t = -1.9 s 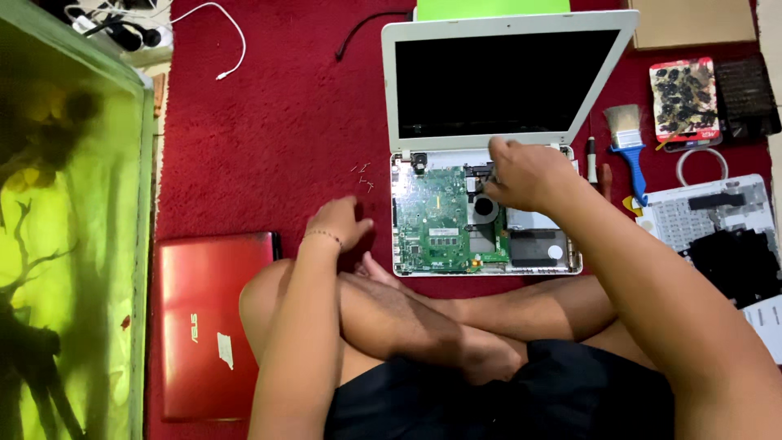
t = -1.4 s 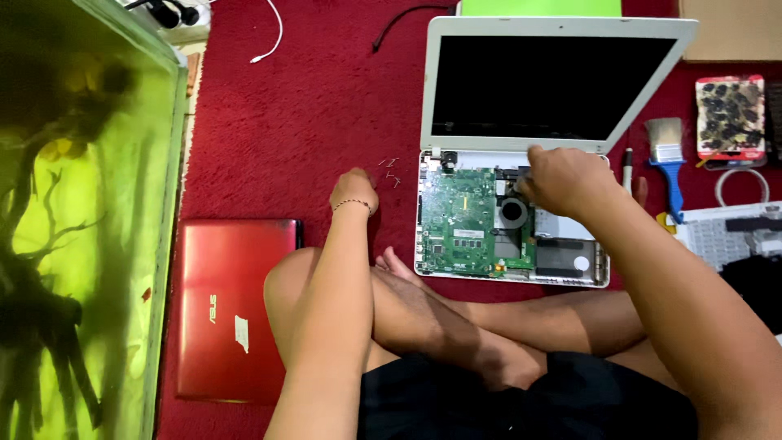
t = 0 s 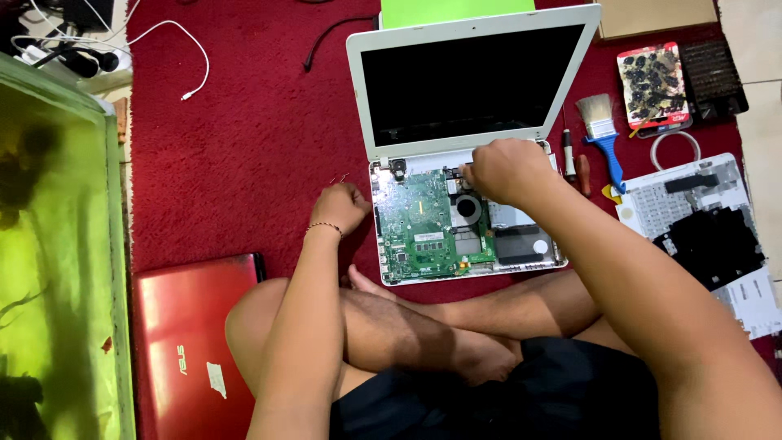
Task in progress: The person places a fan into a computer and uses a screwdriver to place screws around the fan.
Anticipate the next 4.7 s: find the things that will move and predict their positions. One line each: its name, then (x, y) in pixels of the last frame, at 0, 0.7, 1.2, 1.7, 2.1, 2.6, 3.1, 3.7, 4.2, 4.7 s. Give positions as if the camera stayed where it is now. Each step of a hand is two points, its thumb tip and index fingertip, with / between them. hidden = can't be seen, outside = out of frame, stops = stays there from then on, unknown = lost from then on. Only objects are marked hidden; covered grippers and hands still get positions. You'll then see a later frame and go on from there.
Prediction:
black and white screwdriver: (468, 171) (461, 172) (499, 177) (547, 148) (548, 154) (550, 159) (563, 154) (576, 164) (573, 161) (567, 158)
left hand: (364, 207)/(362, 211) (369, 208)/(371, 199) (369, 203)/(375, 201) (375, 204)/(376, 205) (378, 202)/(381, 203) (378, 199)/(380, 195) (427, 228)/(424, 224) (482, 246)/(483, 235) stops
right hand: (472, 175)/(488, 168) (468, 174)/(482, 160) (495, 175)/(512, 167) (556, 161)/(554, 182) (556, 162)/(553, 180) (558, 171)/(555, 179) (543, 182)/(558, 186) (550, 182)/(563, 188) (556, 180)/(563, 188) (555, 173)/(560, 183)

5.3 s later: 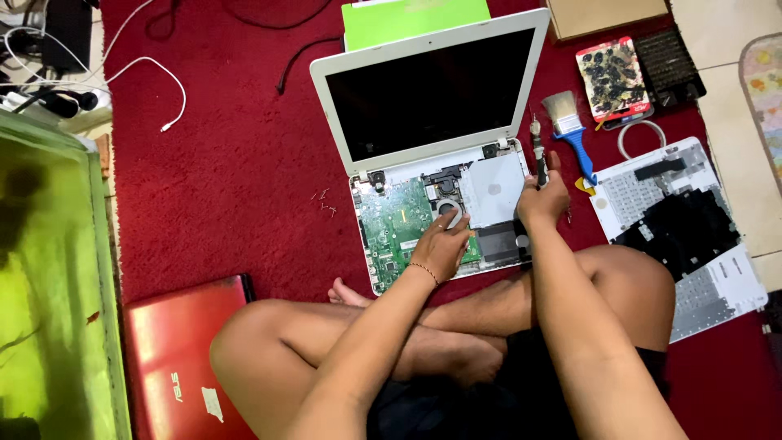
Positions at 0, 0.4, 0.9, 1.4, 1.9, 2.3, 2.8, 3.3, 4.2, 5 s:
black and white screwdriver: (539, 156) (538, 158) (526, 163) (537, 158) (528, 162) (527, 161) (526, 162) (538, 156) (490, 213) (480, 229)
left hand: (466, 245)/(462, 242) (467, 245)/(462, 242) (463, 240)/(456, 238) (463, 239)/(458, 240) (463, 240)/(457, 241) (463, 239)/(455, 242) (465, 239)/(456, 242) (464, 239)/(457, 241) (400, 228)/(402, 219) (410, 226)/(405, 214)
right hand: (531, 174)/(535, 179) (530, 173)/(537, 176) (519, 173)/(533, 179) (524, 169)/(538, 175) (521, 171)/(535, 179) (520, 169)/(532, 178) (519, 168)/(534, 177) (529, 165)/(537, 177) (500, 225)/(513, 212) (490, 229)/(500, 221)

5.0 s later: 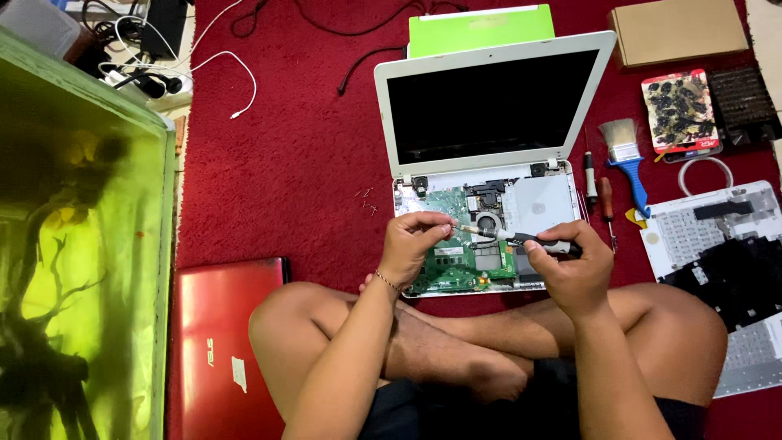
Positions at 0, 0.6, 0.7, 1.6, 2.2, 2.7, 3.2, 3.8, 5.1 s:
black and white screwdriver: (523, 240) (533, 240) (536, 239) (543, 232) (545, 238) (542, 210) (538, 208) (521, 206) (545, 215)
left hand: (452, 228)/(448, 216) (466, 238)/(464, 224) (469, 237)/(467, 221) (475, 229)/(479, 220) (477, 237)/(483, 224) (485, 281)/(485, 251) (484, 285)/(482, 256) (482, 287)/(482, 257) (482, 225)/(486, 219)
right hand: (533, 241)/(544, 235) (541, 244)/(553, 236) (549, 242)/(558, 233) (558, 236)/(568, 228) (560, 246)/(569, 236) (546, 216)/(553, 206) (541, 214)/(547, 206) (526, 215)/(526, 199) (563, 222)/(567, 207)

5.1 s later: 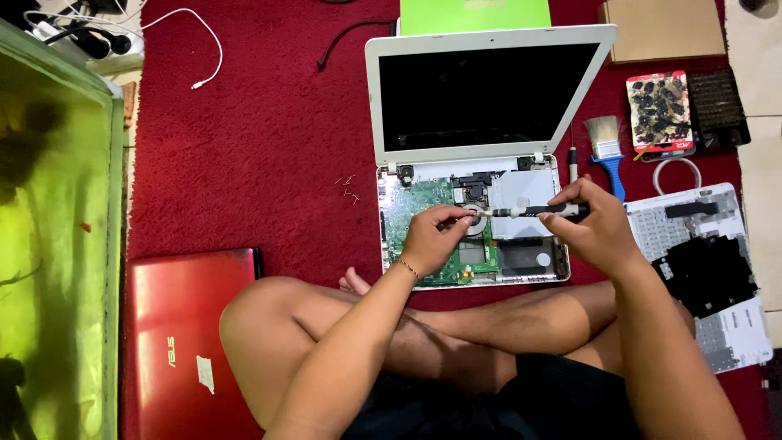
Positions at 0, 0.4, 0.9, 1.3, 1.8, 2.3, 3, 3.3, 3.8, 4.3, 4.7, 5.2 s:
black and white screwdriver: (533, 211) (534, 215) (540, 213) (526, 199) (519, 198) (500, 195) stops
left hand: (468, 220)/(472, 213) (470, 225)/(477, 219) (473, 238)/(474, 216) (462, 267)/(464, 240) (464, 270)/(465, 240) (463, 268)/(464, 240) (356, 220)/(348, 214) (358, 214)/(351, 211) (360, 220)/(351, 216) (387, 212)/(389, 207) (422, 238)/(425, 234) (431, 242)/(436, 234)
right hand: (550, 220)/(555, 205) (550, 225)/(555, 207) (552, 223)/(556, 209) (533, 206)/(541, 194) (524, 205)/(533, 194) (502, 195)/(509, 189) (500, 197)/(524, 185) (508, 203)/(519, 182) (515, 197)/(524, 180) (512, 198)/(528, 187) (500, 202)/(518, 183) (503, 213)/(513, 184)

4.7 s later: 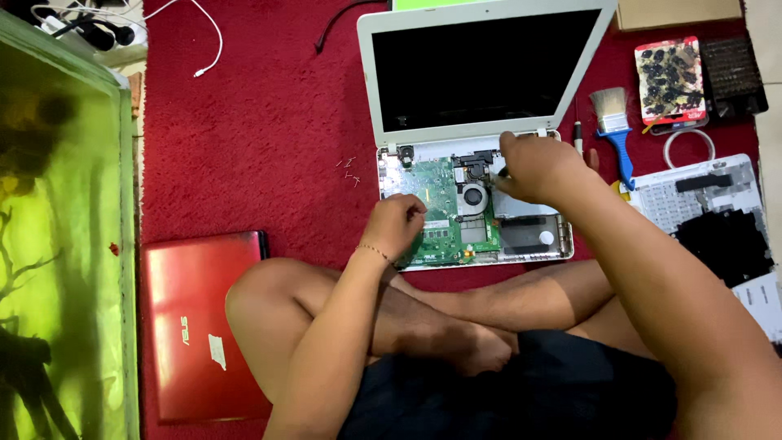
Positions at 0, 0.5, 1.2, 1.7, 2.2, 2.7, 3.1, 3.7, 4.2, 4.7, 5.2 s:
black and white screwdriver: (501, 175) (500, 176) (501, 175) (509, 177) (516, 205) (515, 204) (517, 206) (507, 173) (502, 169) (493, 166) (488, 165)
left hand: (422, 219)/(425, 215) (431, 223)/(436, 215) (434, 220)/(439, 210) (438, 211)/(442, 205) (443, 203)/(442, 189) (448, 208)/(446, 193) (448, 218)/(453, 199) (442, 238)/(444, 211) (441, 238)/(443, 210) (425, 222)/(428, 203) (341, 202)/(346, 208)
right hand: (497, 179)/(516, 159) (500, 190)/(511, 160) (508, 180)/(518, 160) (512, 184)/(523, 173) (531, 203)/(539, 198) (529, 202)/(536, 195) (529, 207)/(535, 197) (516, 171)/(521, 165) (502, 170)/(508, 164) (499, 175)/(505, 159) (493, 172)/(510, 161)

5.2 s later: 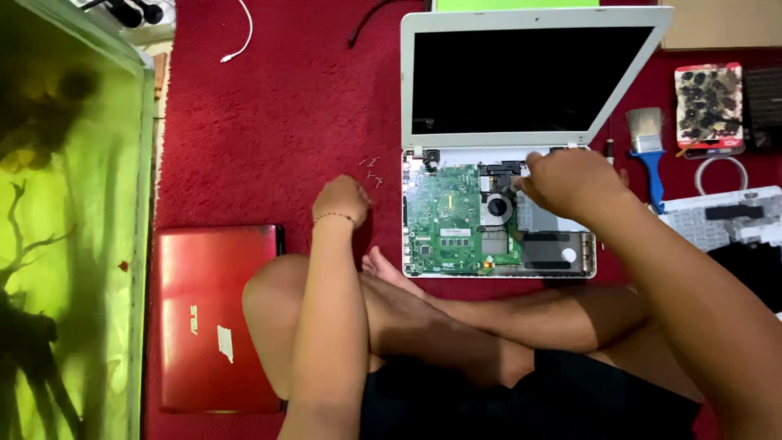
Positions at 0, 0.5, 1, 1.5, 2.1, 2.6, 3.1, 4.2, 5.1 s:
left hand: (364, 201)/(367, 207) (369, 203)/(363, 207) (372, 203)/(367, 205) (375, 197)/(372, 203) (395, 186)/(391, 193) (418, 200)/(422, 196) (420, 197)/(421, 198) (434, 193)/(430, 200) (441, 200)/(444, 195)
right hand: (527, 185)/(544, 174) (532, 179)/(547, 175) (518, 185)/(539, 167) (528, 175)/(545, 169) (524, 182)/(539, 167) (530, 180)/(542, 167) (532, 168)/(546, 166) (526, 183)/(535, 164) (518, 179)/(533, 171)

